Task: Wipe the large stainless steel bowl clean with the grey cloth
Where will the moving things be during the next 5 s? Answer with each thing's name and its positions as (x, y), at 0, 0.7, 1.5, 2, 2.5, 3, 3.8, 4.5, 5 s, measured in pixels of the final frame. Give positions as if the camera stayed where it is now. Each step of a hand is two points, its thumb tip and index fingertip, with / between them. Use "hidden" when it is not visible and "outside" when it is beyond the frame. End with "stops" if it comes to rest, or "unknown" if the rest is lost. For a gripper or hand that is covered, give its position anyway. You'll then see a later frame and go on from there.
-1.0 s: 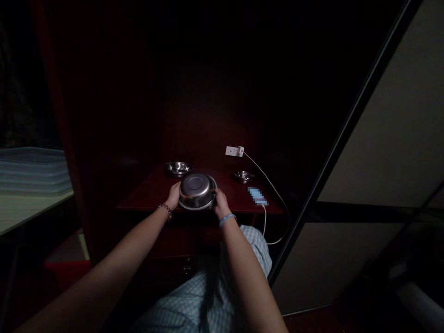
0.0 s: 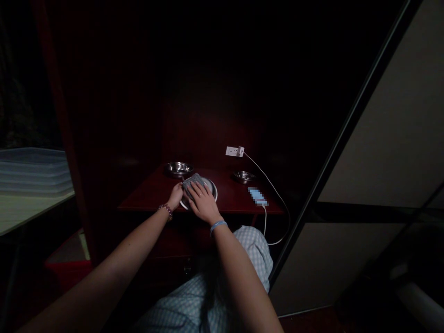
grey cloth: (194, 183) (197, 183) (212, 184) (213, 186) (202, 186) (190, 187) (195, 183) (214, 185) (200, 184)
right hand: (191, 199)/(187, 184) (192, 194)/(189, 184) (205, 190)/(211, 180) (197, 195)/(211, 184) (188, 201)/(196, 185) (184, 204)/(183, 191) (190, 197)/(189, 185) (202, 190)/(210, 181) (188, 198)/(192, 185)

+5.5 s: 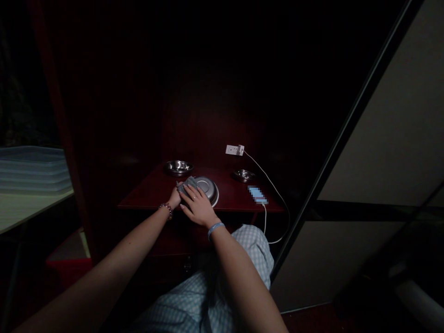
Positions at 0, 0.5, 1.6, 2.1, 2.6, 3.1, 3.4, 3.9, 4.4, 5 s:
large stainless steel bowl: (201, 192) (201, 192) (198, 192) (193, 188) (192, 184) (197, 185) (202, 188) (205, 180) (201, 184) (201, 185)
grey cloth: (187, 186) (190, 184) (208, 183) (198, 189) (190, 190) (186, 186) (196, 182) (219, 175) (219, 183) (224, 184)
left hand: (187, 184)/(187, 186) (189, 183)/(188, 185) (183, 179)/(183, 185) (177, 178)/(178, 184) (175, 179)/(176, 184) (183, 181)/(185, 182) (189, 181)/(188, 187) (190, 178)/(195, 189) (196, 189)/(195, 188) (191, 190)/(191, 189)
right hand: (180, 206)/(179, 192) (184, 201)/(183, 188) (194, 194)/(201, 182) (190, 201)/(191, 187) (188, 204)/(181, 190) (189, 199)/(176, 188) (196, 193)/(185, 181) (220, 185)/(221, 165) (216, 184)/(217, 179) (218, 184)/(223, 182)

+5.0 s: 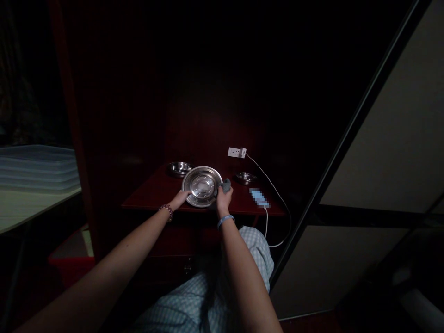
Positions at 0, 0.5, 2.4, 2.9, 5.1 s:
grey cloth: (226, 186) (230, 181) (196, 195) (201, 193) (197, 199)
right hand: (220, 186)/(225, 184) (225, 185)/(235, 176) (198, 194)/(196, 189) (207, 193)/(209, 185) (184, 208)/(190, 193)

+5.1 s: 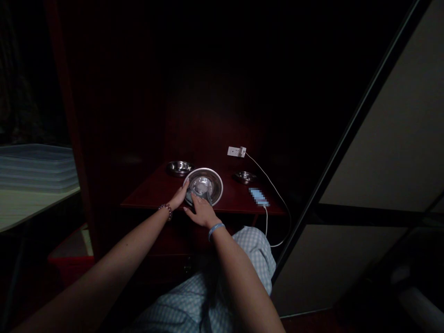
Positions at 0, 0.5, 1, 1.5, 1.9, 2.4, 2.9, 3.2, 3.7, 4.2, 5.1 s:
grey cloth: (196, 198) (211, 196) (215, 195) (212, 197) (210, 196) (202, 196) (217, 193) (216, 194) (212, 198) (202, 197) (215, 195)
right hand: (184, 207)/(190, 193) (200, 203)/(203, 195) (203, 202)/(207, 195) (202, 199)/(206, 194) (197, 198)/(202, 193) (194, 202)/(197, 194) (204, 200)/(208, 193) (205, 200)/(209, 194) (200, 199)/(205, 194) (188, 203)/(194, 194) (203, 200)/(208, 193)

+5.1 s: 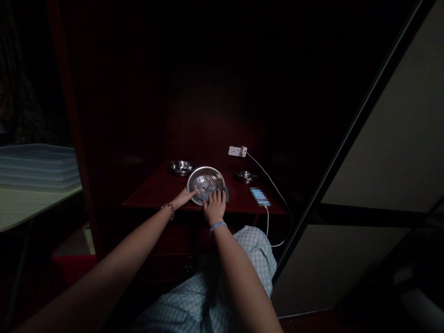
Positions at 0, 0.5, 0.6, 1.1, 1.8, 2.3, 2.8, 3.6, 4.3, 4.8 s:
grey cloth: (216, 194) (214, 196) (214, 196) (209, 197) (205, 196) (216, 193) (215, 196) (210, 197) (203, 196) (214, 193)
right hand: (204, 200)/(209, 193) (202, 200)/(207, 194) (202, 200)/(206, 194) (195, 201)/(202, 192) (194, 201)/(198, 194) (203, 198)/(210, 191) (203, 199)/(208, 195) (195, 200)/(203, 194) (193, 201)/(197, 194) (203, 197)/(208, 192)

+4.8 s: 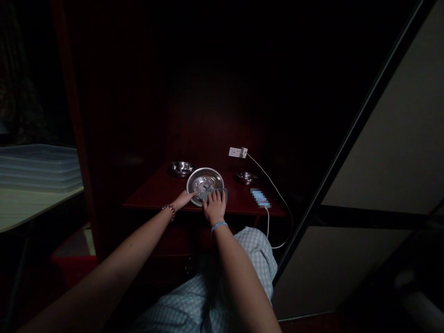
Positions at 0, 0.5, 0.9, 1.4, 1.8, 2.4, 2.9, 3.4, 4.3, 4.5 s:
grey cloth: (214, 194) (215, 196) (201, 199) (203, 198) (207, 198) (200, 198) (201, 198) (214, 196) (205, 197) (203, 197)
right hand: (203, 198)/(208, 193) (201, 200)/(208, 195) (190, 206)/(195, 196) (194, 206)/(197, 195) (194, 203)/(200, 194) (190, 204)/(194, 194) (192, 203)/(195, 195) (203, 201)/(207, 195) (193, 203)/(199, 193) (192, 204)/(198, 193)

